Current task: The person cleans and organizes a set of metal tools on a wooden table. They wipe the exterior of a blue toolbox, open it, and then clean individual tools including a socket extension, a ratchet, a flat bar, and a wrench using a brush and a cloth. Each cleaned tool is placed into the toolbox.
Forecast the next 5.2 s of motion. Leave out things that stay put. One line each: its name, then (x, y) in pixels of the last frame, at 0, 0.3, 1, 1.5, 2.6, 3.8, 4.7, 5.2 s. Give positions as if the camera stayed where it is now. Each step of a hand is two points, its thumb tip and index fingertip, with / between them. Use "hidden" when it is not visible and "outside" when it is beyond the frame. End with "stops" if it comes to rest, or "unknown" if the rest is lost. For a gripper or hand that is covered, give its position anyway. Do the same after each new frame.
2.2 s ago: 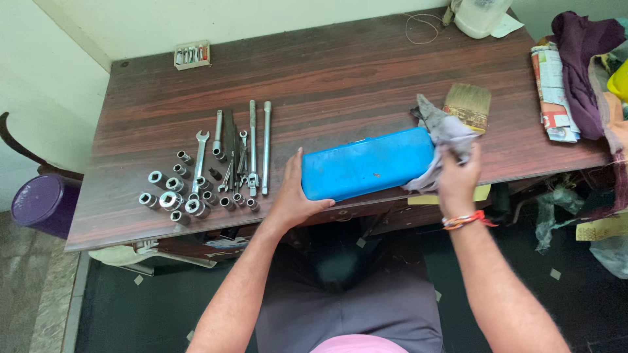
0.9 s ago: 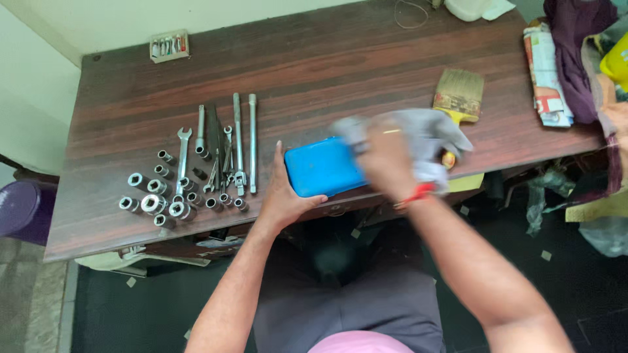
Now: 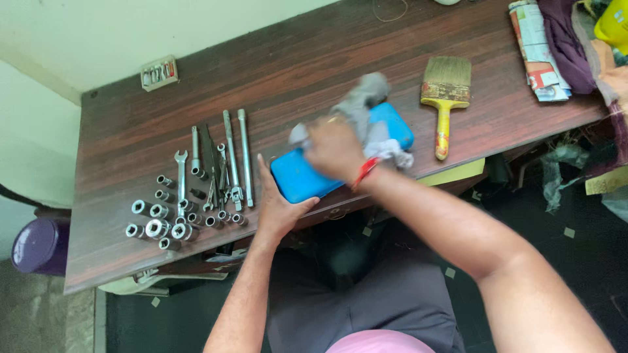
blue metal toolbox: (314, 175) (370, 129) (332, 156) (329, 151) (328, 144) (333, 141) (328, 144) (330, 140)
grey cloth rag: (361, 118) (333, 134) (406, 118) (399, 119) (395, 127) (472, 73) (468, 89) (468, 89)
left hand: (317, 200)/(253, 155) (316, 198)/(250, 155) (309, 191)/(266, 155) (273, 158)/(264, 145) (280, 152)/(271, 170) (302, 168)/(262, 154) (316, 177)/(265, 152) (309, 176)/(252, 153)
right hand: (308, 145)/(310, 136) (289, 172)/(281, 152) (386, 167)/(394, 117) (382, 154)/(397, 113) (364, 109)/(378, 94) (470, 43)/(500, 13) (370, 166)/(356, 118) (368, 134)/(366, 105)

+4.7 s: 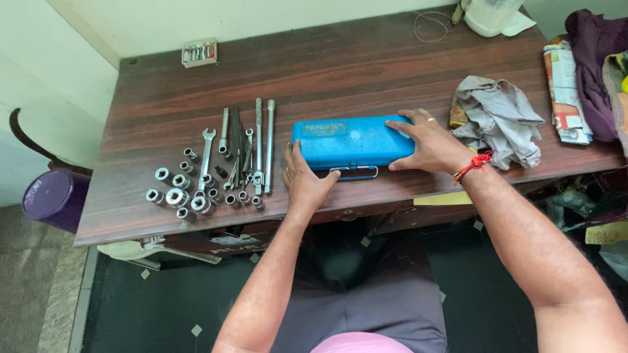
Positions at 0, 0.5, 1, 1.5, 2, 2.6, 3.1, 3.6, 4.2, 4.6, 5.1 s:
blue metal toolbox: (353, 143) (357, 139) (358, 118) (359, 121) (348, 121) (357, 121) stops
grey cloth rag: (498, 120) (498, 120) (498, 120) (498, 120) (498, 120) (498, 120) (498, 120) (498, 120) (498, 120) (498, 120) (524, 92)
long steel socket extension: (269, 146) (269, 146) (269, 146) (269, 146) (269, 146) (269, 146) (269, 146) (270, 137) (338, 203) (339, 203) (347, 221)
left hand: (337, 173)/(293, 139) (331, 170)/(281, 137) (331, 167)/(293, 139) (332, 167)/(298, 141) (322, 166)/(309, 148) (304, 201)/(303, 197) (309, 225)/(308, 222) (308, 226)/(309, 222) (307, 189)/(324, 180) (325, 189)/(331, 185) (336, 205)/(342, 205)
right hand: (393, 170)/(387, 122) (397, 139)/(399, 111) (401, 69)/(418, 49) (393, 86)/(411, 68) (378, 94)/(382, 81) (285, 172)/(281, 166) (275, 156)/(268, 156) (278, 150)/(269, 144) (341, 216)/(344, 220) (398, 197)/(393, 192) (551, 94)/(559, 81)

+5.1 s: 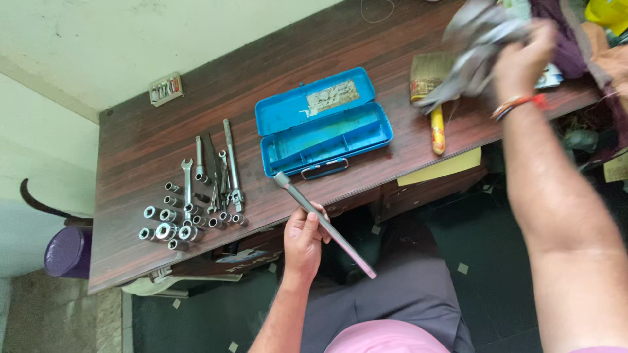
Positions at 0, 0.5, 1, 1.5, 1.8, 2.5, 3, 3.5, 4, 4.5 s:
long steel socket extension: (325, 225) (327, 218) (305, 207) (270, 180) (266, 185) (292, 210) (283, 209) (261, 188) (280, 202) (294, 208)
yellow-handled paintbrush: (434, 98) (440, 86) (387, 124) (379, 199) (378, 246) (377, 153) (350, 218) (337, 207) (355, 174) (362, 187)
left hand: (312, 212)/(320, 209) (323, 212)/(328, 206) (310, 203)/(315, 197) (276, 179)/(280, 169) (270, 185)/(278, 172) (298, 203)/(305, 197) (280, 196)/(284, 178) (252, 185)/(270, 187) (260, 189)/(281, 188) (295, 211)/(301, 200)
right hand: (515, 42)/(519, 27) (431, 125)/(451, 101) (432, 164)/(426, 134) (433, 225)/(412, 196) (424, 254)/(398, 234) (419, 196)/(410, 178) (408, 237)/(395, 217) (392, 229)/(382, 208) (406, 215)/(401, 192) (426, 211)/(417, 186)

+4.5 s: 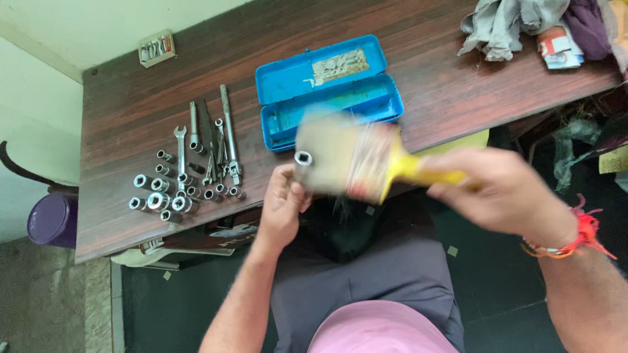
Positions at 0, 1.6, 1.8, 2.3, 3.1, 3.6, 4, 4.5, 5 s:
grey cloth rag: (507, 24) (507, 24) (507, 24) (513, 11) outside (582, 202) (308, 344) (188, 279) (277, 222)
long steel socket extension: (299, 181) (310, 198) (313, 202) (316, 212) (322, 218) (334, 216) (355, 198) (334, 188) (342, 181)
yellow-handled paintbrush: (378, 162) (442, 74) (436, 69) (423, 82) stops
left hand: (298, 186)/(304, 174) (281, 168)/(297, 173) (287, 172)/(302, 174) (293, 179)/(306, 182) (296, 186)/(312, 187) (313, 189)/(328, 188) (335, 176)/(347, 172) (334, 176)/(328, 172) (316, 188)/(321, 184)
right hand: (437, 192)/(430, 166) (457, 104)/(461, 87) (455, 87)/(460, 77) outside outside outside (467, 120)/(451, 132) (322, 195)/(330, 165) (335, 169)/(329, 158)

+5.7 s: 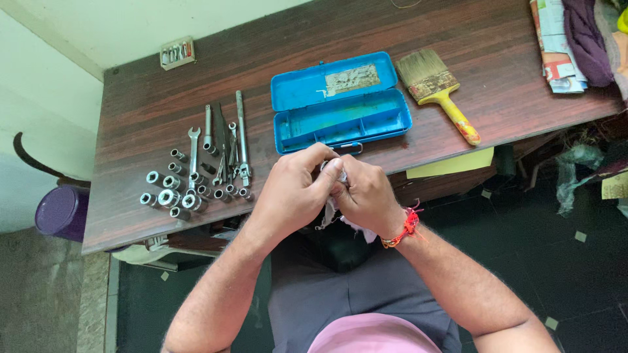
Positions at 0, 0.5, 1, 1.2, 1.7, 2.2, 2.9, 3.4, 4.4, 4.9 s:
grey cloth rag: (336, 204) (337, 201) (385, 225) (367, 227) (342, 215) (393, 249) (335, 203) (362, 222) (350, 197) (356, 218)
long steel socket extension: (334, 181) (338, 183) (359, 194) (351, 191) (333, 184) (336, 202) (330, 178) (319, 183) (325, 208) (330, 210)
left hand: (339, 164)/(336, 165) (337, 169)/(339, 156) (334, 183)/(338, 178) (349, 192)/(346, 179) (318, 176)/(308, 164) (301, 186)/(301, 168) (326, 173)/(318, 160) (282, 155)/(281, 147) (332, 217)/(337, 210) (333, 222)/(336, 223)
right hand: (326, 181)/(335, 173) (338, 188)/(333, 175) (362, 210)/(367, 211) (341, 213)/(344, 214) (327, 195)/(342, 193) (367, 245)/(373, 247) (322, 189)/(329, 185) (351, 211)/(363, 216) (342, 168)/(339, 171) (342, 177)/(347, 184)

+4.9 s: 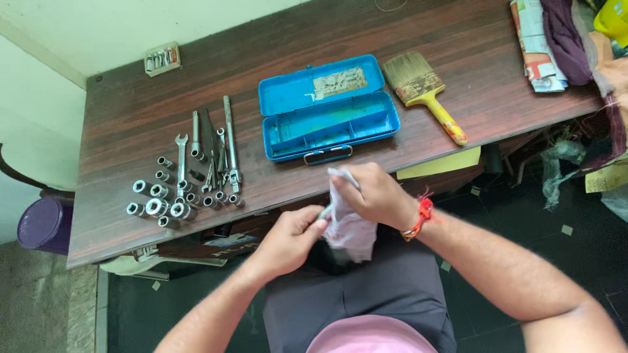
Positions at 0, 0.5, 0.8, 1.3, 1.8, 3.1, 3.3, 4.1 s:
grey cloth rag: (348, 221) (362, 231) (371, 214) (353, 218) (355, 216) (360, 190) (332, 211) (321, 236)
long steel socket extension: (324, 213) (303, 230) (343, 218) (326, 229) (316, 218) (277, 169) (257, 175) (266, 208)
left hand: (327, 225)/(331, 225) (328, 223)/(323, 213) (340, 223)/(337, 236) (339, 223)/(339, 236) (336, 216)/(328, 208) (258, 165)/(280, 169) (239, 177)/(267, 175) (258, 203)/(270, 214)
right hand: (334, 180)/(341, 187) (340, 180)/(338, 192) (363, 167)/(364, 163) (348, 195)/(350, 193) (351, 175)/(361, 186) (379, 168)/(367, 172) (339, 206)/(334, 194) (320, 198)/(321, 217)

